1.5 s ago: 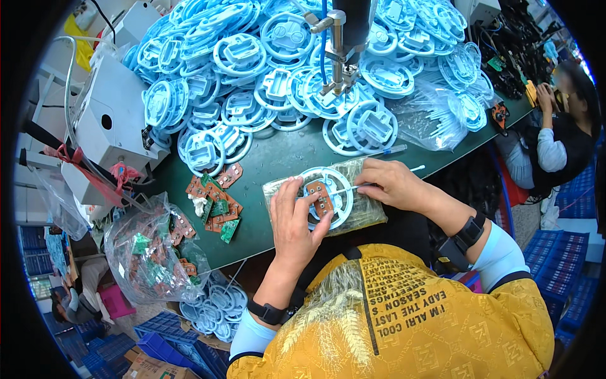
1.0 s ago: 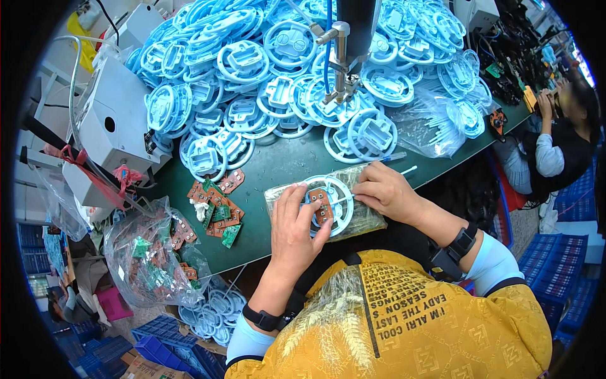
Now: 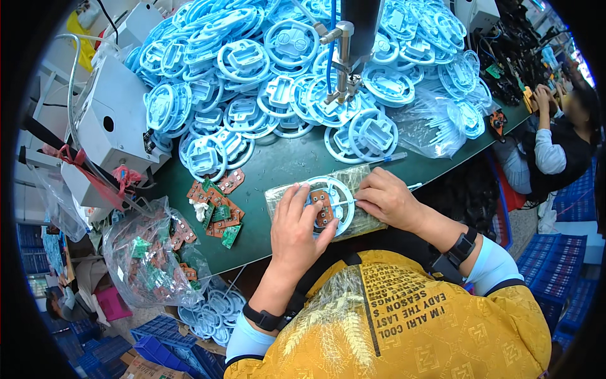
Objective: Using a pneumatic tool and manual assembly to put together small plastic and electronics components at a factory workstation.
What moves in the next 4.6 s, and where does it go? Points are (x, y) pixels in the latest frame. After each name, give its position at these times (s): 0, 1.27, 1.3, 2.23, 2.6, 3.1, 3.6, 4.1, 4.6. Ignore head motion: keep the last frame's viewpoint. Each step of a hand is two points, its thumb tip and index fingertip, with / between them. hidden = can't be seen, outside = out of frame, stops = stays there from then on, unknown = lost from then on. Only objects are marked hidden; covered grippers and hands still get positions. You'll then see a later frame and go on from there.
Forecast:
thin light-blue antenna rod: (354, 201) (380, 204) stops
black hanging pneumatic screwdriver: (358, 28) outside outside (353, 19) (356, 43) (354, 56) (346, 60) (357, 83) (370, 69)
left hand: (330, 220)/(321, 206) (332, 206)/(319, 204) (332, 206)/(319, 204) (337, 207)/(320, 204) (318, 207)/(314, 202) (319, 214)/(316, 201) (320, 216)/(316, 199) (322, 214)/(317, 201) (324, 226)/(316, 203)
right hand: (361, 203)/(360, 197) (322, 5)/outside (323, 4)/outside (299, 22)/outside (252, 8)/outside (253, 61)/(277, 31) (251, 95)/(278, 63) (289, 83)/(308, 65) outside/(327, 2)

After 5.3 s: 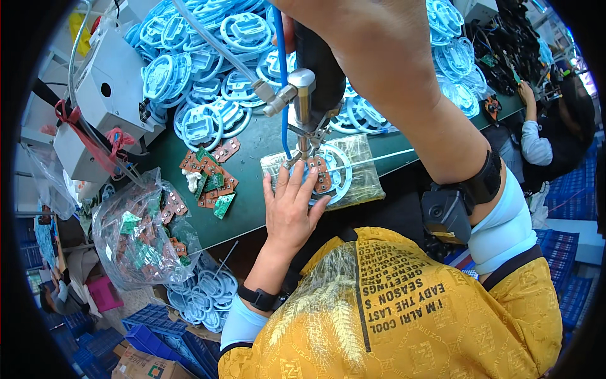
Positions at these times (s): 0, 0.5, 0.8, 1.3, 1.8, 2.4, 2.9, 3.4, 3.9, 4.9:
blue wheel housing with circuit board: (326, 175) (324, 174) (325, 175) (325, 178) (328, 175) (326, 175) (323, 169) (321, 170) (295, 176) (300, 174)
thin light-blue antenna rod: (375, 159) (375, 159) (375, 159) (375, 159) hidden hidden hidden (382, 153) (375, 174) (374, 181)
black hanging pneumatic screwdriver: (317, 47) (350, 20) (369, 42) (362, 53) (368, 36) (363, 45) (396, 27) outside outside outside
left hand: (321, 200)/(314, 170) (322, 206)/(312, 170) (326, 198)/(315, 168) (324, 199)/(315, 172) (325, 199)/(315, 170) (327, 199)/(313, 168) (323, 194)/(311, 167) (316, 198)/(309, 166) (274, 176)/(269, 155) (286, 171)/(279, 167)
right hand: outside outside outside (289, 5)/outside (293, 55)/(313, 25) (297, 10)/outside (324, 42)/(334, 11) outside (420, 82)/(429, 66) (331, 2)/outside

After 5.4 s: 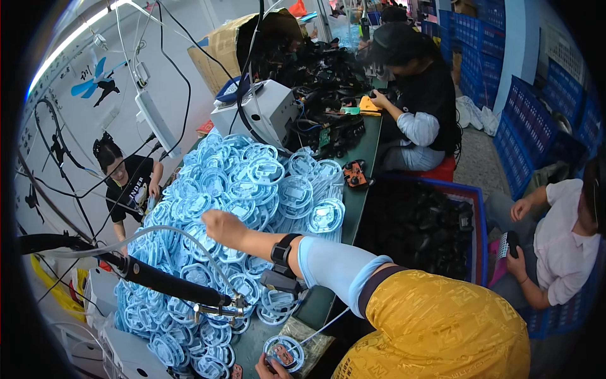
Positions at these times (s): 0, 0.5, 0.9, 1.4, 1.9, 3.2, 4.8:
blue steering wheel cover: hidden (292, 265) (308, 269) (296, 336) (279, 338) (282, 322) (289, 326)
left hand: (273, 359)/(268, 359) (275, 359)/(267, 357) (276, 357)/(262, 351) (293, 344)/(284, 333) (269, 347)/(260, 336) (275, 342)/(270, 338) unknown
right hand: (209, 231)/(206, 226) (296, 245)/(293, 244) (312, 251)/(310, 247) (286, 334)/(278, 328) (282, 341)/(259, 326) (293, 342)/(269, 301) (305, 347)/(270, 307)

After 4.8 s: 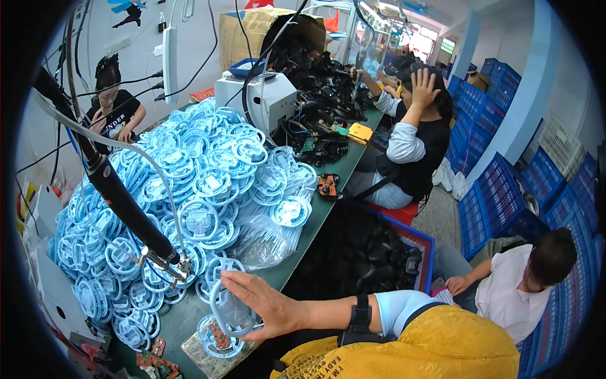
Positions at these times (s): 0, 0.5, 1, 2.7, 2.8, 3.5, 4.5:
thin light-blue antenna rod: hidden hidden hidden (282, 325) (281, 326) hidden (257, 301)
blue steering wheel cover: (237, 307) (235, 315) (236, 308) (231, 308) (231, 310) (238, 306) (229, 333)
right hand: (246, 336)/(225, 279) (247, 337)/(220, 288) (249, 334)/(224, 284) (249, 331)/(219, 291) (250, 334)/(218, 293) (257, 328)/(223, 284) (256, 348)/(211, 317)

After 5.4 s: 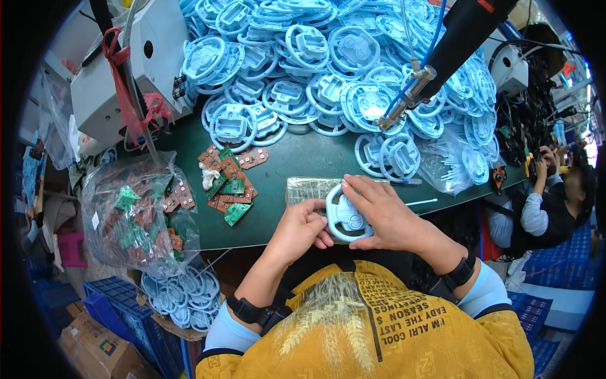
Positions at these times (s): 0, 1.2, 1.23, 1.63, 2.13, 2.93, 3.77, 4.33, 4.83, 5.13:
blue wheel housing with circuit board: (348, 216) (331, 204) (329, 206) (343, 207) (335, 208) (335, 210) (352, 211) stops
thin light-blue antenna rod: (413, 204) (363, 192) (360, 193) (393, 190) (369, 194) (364, 197) (392, 197) (382, 199) (387, 197) (386, 196)
black hanging pneumatic screwdriver: (459, 43) (429, 9) (417, 6) (520, 26) (480, 23) (455, 13) (480, 60) (460, 58) (469, 56) (454, 53)
left hand: (329, 216)/(331, 206) (305, 216)/(310, 205) (305, 220)/(311, 210) (309, 226)/(320, 216) (313, 226)/(316, 204) (318, 226)/(312, 202) (332, 232)/(330, 198) (333, 231)/(323, 194) (333, 231)/(321, 189) (334, 231)/(321, 188)
right hand: (357, 245)/(346, 185) (402, 55)/(416, 29) (389, 50)/(397, 28) (473, 55)/(475, 38) (430, 70)/(438, 31) (400, 61)/(418, 26) (401, 69)/(411, 27) (378, 94)/(398, 46) (385, 71)/(402, 28) (380, 74)/(395, 40)

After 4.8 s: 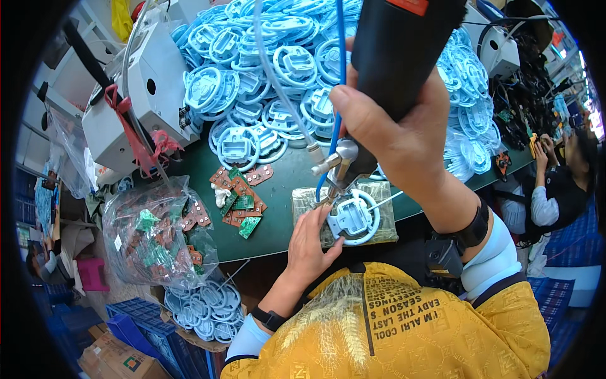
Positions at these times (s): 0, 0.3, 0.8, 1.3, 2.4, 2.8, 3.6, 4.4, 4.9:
blue wheel housing with circuit board: (353, 217) (353, 217) (352, 221) (355, 220) (351, 220) (350, 221) (348, 217) (345, 219) (338, 207)
black hanging pneumatic screwdriver: (396, 66) (393, 64) (413, 77) (377, 95) (425, 74) (443, 85) (456, 93) (479, 120) (446, 135)
left hand: (338, 238)/(319, 201) (338, 239)/(319, 201) (335, 237)/(308, 198) (339, 235)/(327, 209) (349, 247)/(339, 205) (347, 246)/(335, 209) (346, 240)/(335, 199) stops
right hand: (336, 95)/(348, 48) (338, 96)/(349, 59) (344, 93)/(349, 39) (311, 151)/(323, 103) (385, 95)/(400, 54) (390, 98)/(402, 53) (402, 111)/(419, 62) (429, 142)/(435, 79) (382, 165)/(397, 105)

